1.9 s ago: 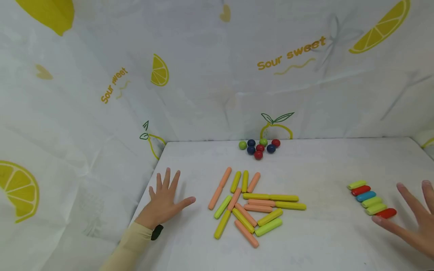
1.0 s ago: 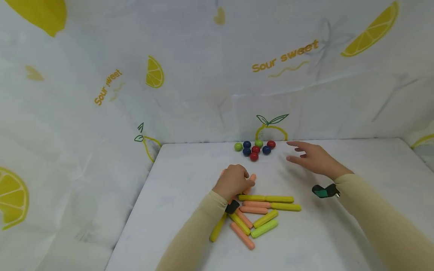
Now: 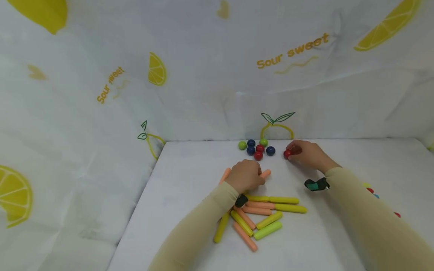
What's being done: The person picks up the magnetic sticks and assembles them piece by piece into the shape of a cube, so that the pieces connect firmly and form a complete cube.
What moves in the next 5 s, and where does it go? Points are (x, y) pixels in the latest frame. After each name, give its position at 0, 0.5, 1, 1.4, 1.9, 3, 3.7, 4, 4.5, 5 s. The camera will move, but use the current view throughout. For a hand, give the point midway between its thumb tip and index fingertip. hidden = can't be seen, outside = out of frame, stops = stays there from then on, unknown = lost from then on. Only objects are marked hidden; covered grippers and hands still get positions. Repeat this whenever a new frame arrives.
peach magnetic stick: (264, 175) (277, 173) (287, 173) (290, 172) (289, 172) (285, 172) (292, 170) stops
peach magnetic stick: (258, 211) (258, 211) (258, 211) (258, 211) (258, 211) (258, 211) (258, 211) (260, 211) (262, 213) (286, 191)
red magnetic ball: (288, 154) (294, 171) (300, 170) (303, 170) (307, 169) (303, 169) (305, 168) stops
red magnetic ball: (260, 148) (260, 148) (260, 148) (260, 148) hidden (267, 171) (274, 170) stops
left hand: (268, 180) (282, 175) (290, 173) (288, 167) (269, 152) (274, 172) (270, 199) (264, 213) (265, 215) (293, 197)
right hand: (294, 155) (299, 170) (298, 172) (298, 173) (302, 173) (299, 173) (303, 171) (304, 168) (306, 168) (308, 167)

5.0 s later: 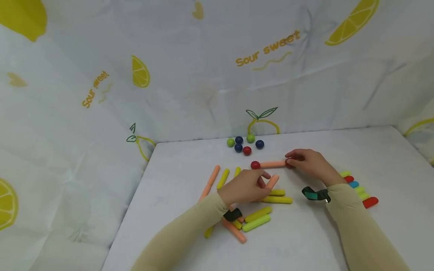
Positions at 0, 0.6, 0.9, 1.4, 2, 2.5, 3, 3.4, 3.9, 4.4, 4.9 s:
peach magnetic stick: (271, 184) (294, 180) stops
peach magnetic stick: (223, 191) (223, 191) (223, 191) (223, 191) (222, 191) (216, 186) (254, 177) (265, 177) (261, 174) stops
yellow magnetic stick: (246, 192) (246, 192) (246, 192) (246, 192) (246, 192) (246, 192) (246, 192) (246, 192) (246, 192) (237, 190) (222, 193)
yellow magnetic stick: (277, 193) (277, 193) (277, 193) (277, 193) (277, 193) (277, 193) (277, 193) (277, 193) (277, 193) (280, 193) (261, 204)
yellow magnetic stick: (277, 199) (277, 199) (277, 199) (277, 199) (277, 199) (277, 199) (277, 199) (277, 199) (277, 199) (287, 200) (266, 210)
yellow magnetic stick: (237, 224) (237, 224) (237, 224) (237, 224) (237, 224) (237, 224) (237, 224) (237, 224) (237, 224) (231, 229) (227, 234)
left hand: (276, 189) (302, 186) (302, 183) (282, 179) (228, 195) (224, 189) (261, 175) (271, 178) (268, 176) (286, 192) (269, 208)

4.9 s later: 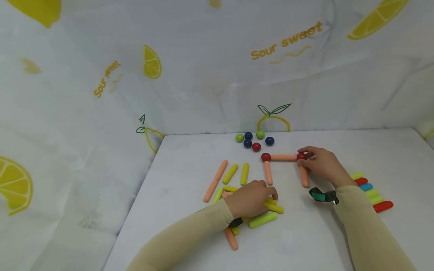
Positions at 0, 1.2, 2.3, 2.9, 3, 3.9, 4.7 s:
blue magnetic ball: (270, 141) (281, 149) hidden (303, 190) stops
blue magnetic ball: (248, 144) (248, 144) (248, 144) (248, 143) (247, 144) (266, 187) (263, 187)
yellow magnetic stick: (270, 202) (258, 199) stops
yellow magnetic stick: (274, 208) (261, 206) stops
yellow magnetic stick: (235, 230) (226, 227) stops
left hand: (277, 207) (288, 154) unknown
right hand: (305, 158) (310, 159) (309, 159) (309, 160) (309, 159) (275, 177) (289, 173)

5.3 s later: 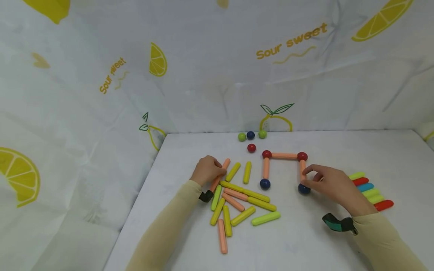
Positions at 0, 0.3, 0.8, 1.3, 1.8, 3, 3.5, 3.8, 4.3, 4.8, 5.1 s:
peach magnetic stick: (223, 168) (220, 162) (275, 170) (289, 184) (294, 187) (290, 187) stops
long lime magnetic stick: (216, 198) (216, 198) (216, 198) (216, 198) (216, 198) (216, 198) (219, 194) (219, 192) (251, 183) (261, 178) (263, 175)
short lime magnetic stick: (376, 199) (376, 199) (376, 199) (376, 199) (376, 199) hidden (374, 200) (375, 200) (312, 179) (286, 180) (285, 180)
left hand: (228, 172) (225, 168) (277, 174) (292, 188) (296, 189) (221, 196) (223, 204) (224, 201) (256, 188) (268, 182) (269, 178)
right hand: (309, 180) (309, 181) (308, 186) (311, 189) (314, 185) (368, 194) (382, 205) (382, 205) (312, 184) (285, 184) (284, 183)

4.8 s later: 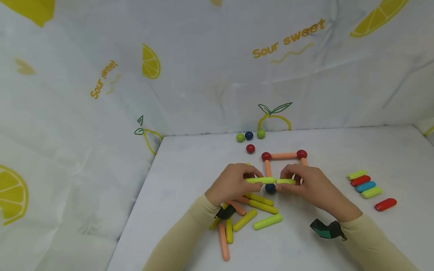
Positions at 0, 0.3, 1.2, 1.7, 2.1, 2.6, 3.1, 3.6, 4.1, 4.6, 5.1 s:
peach magnetic stick: (215, 190) (215, 190) (215, 190) (215, 190) (215, 190) (215, 190) (215, 190) (214, 189) (212, 189) (211, 180) (226, 167)
peach magnetic stick: (242, 200) (242, 200) (242, 200) (242, 200) (242, 200) (242, 200) (242, 200) (242, 200) (223, 199) (224, 196) (250, 174)
long lime magnetic stick: (260, 181) (263, 178) (272, 169) (282, 166) (281, 165) stops
short lime magnetic stick: (286, 181) (285, 181) (287, 180) hidden hidden hidden (297, 180) stops
left hand: (267, 184) (268, 180) (277, 169) (270, 167) (275, 178) (275, 178) (274, 180) (253, 177) (217, 192) (217, 186) (234, 169)
right hand: (285, 186) (285, 185) (285, 182) (299, 175) (297, 175) (294, 174) (304, 168) (305, 176) (242, 201) (236, 199) (257, 177)

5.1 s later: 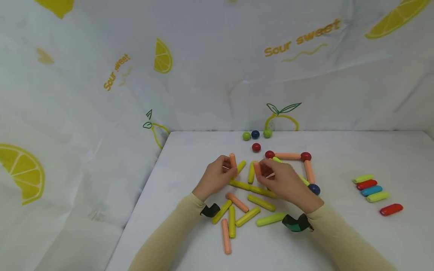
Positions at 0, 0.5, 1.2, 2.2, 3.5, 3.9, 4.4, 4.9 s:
peach magnetic stick: (233, 163) (268, 148) (272, 145) stops
peach magnetic stick: (258, 171) (305, 149) (311, 147) stops
peach magnetic stick: (237, 202) (237, 202) (237, 202) (237, 202) (231, 198) (231, 198) (264, 182) (304, 176)
peach magnetic stick: (226, 236) (226, 236) (226, 236) (226, 236) (227, 239) (228, 241) (250, 195) (275, 174)
yellow magnetic stick: (232, 221) (232, 221) (232, 221) (232, 221) (232, 221) (235, 222) (239, 229) (239, 229)
left hand: (241, 166) (274, 149) (278, 146) (278, 147) (230, 234) (234, 234) (259, 204) (284, 182)
right hand: (264, 175) (308, 151) (315, 149) (315, 150) (238, 203) (239, 205) (268, 187) (309, 176)

